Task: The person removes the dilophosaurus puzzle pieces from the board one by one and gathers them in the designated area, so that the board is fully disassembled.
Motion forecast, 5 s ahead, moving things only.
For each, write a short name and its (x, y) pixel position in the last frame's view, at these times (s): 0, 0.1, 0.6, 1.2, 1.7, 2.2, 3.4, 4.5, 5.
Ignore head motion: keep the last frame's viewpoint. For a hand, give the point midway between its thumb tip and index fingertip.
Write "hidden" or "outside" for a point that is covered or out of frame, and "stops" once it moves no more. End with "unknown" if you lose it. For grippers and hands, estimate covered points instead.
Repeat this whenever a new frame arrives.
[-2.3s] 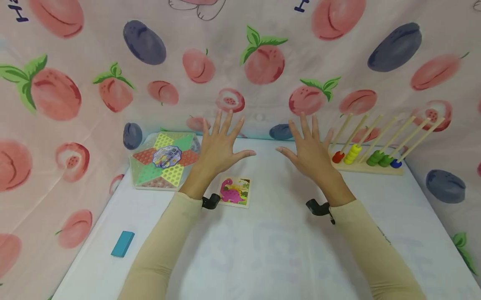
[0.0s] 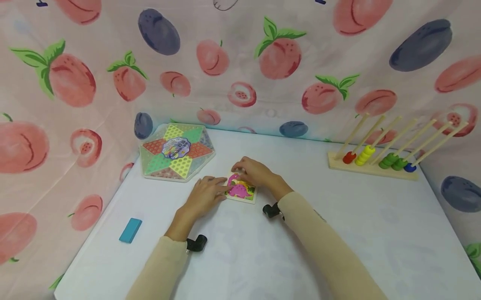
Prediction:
puzzle piece with pink dinosaur head: (234, 178) (234, 178) (234, 178) (234, 177) (235, 176) (236, 175) (268, 166) (280, 169) (279, 172)
right hand: (235, 175) (235, 175) (235, 174) (235, 174) (236, 172) (237, 173) (269, 163) (280, 168) (280, 171)

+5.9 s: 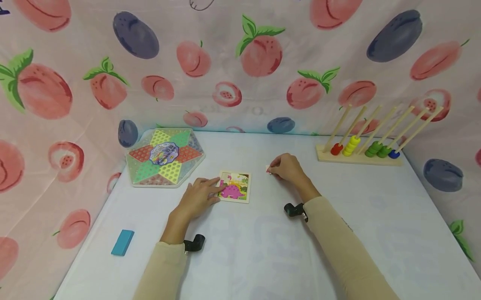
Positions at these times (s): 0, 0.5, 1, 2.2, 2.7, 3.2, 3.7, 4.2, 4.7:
mostly cream puzzle piece: (235, 178) (235, 178) (235, 178) (235, 178) (235, 178) (235, 176) (235, 176) (236, 173) (237, 168)
left hand: (224, 193) (224, 193) (225, 192) (224, 193) (225, 193) (224, 192) (225, 192) (231, 197) (235, 201)
right hand: (271, 170) (264, 163) (237, 169) (232, 179) (232, 179) (231, 178) (231, 177) (234, 174) (237, 167)

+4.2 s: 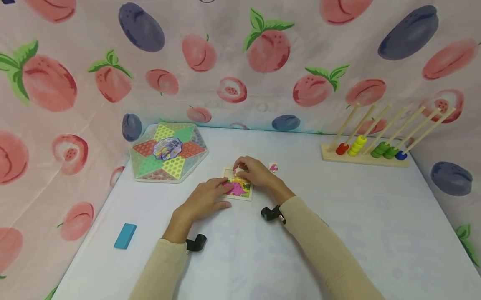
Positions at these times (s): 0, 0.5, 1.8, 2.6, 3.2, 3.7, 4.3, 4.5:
mostly cream puzzle piece: (239, 171) (241, 166) (296, 168) (294, 171) (291, 169) (291, 168) hidden hidden
left hand: (234, 195) (238, 199) stops
right hand: (237, 171) (240, 164) (299, 166) (297, 170) (296, 167) (295, 167) (272, 157) (260, 160)

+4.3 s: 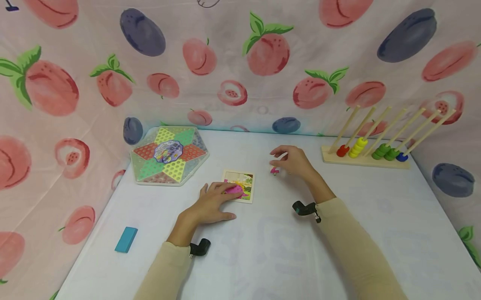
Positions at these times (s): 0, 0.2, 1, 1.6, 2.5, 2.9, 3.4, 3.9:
puzzle piece with brown and green foliage: (247, 178) (247, 178) (247, 178) (248, 179) (248, 180) (248, 179) (252, 175) (276, 159)
right hand: (272, 159) (260, 162) (246, 181) (246, 182) (247, 181) (247, 180) (250, 176) (274, 159)

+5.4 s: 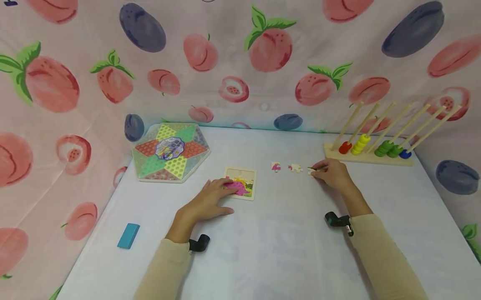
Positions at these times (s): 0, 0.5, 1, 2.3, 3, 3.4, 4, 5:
puzzle piece with pink dinosaur neck: hidden (229, 181) (229, 181) (229, 181) (230, 179) (229, 177) (232, 175) (272, 178)
left hand: (237, 199) (233, 196) (228, 192) (225, 188) (225, 188) (225, 185) (224, 186) (231, 189)
right hand: (313, 171) (310, 168) (286, 166) (233, 180) (234, 178) (233, 178) (237, 175) (275, 178)

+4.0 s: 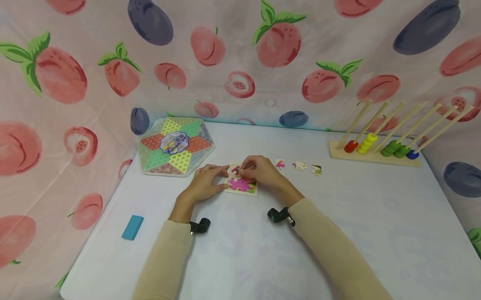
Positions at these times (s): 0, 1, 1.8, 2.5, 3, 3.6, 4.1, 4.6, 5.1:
puzzle piece with pink dinosaur neck: (236, 171) (276, 176) (276, 180) (276, 179) (275, 179) hidden hidden hidden hidden
left hand: (228, 182) (235, 185) (235, 187) (235, 188) (236, 189) stops
right hand: (241, 171) (280, 175) (281, 180) (280, 179) (280, 179) (260, 169) (245, 175) stops

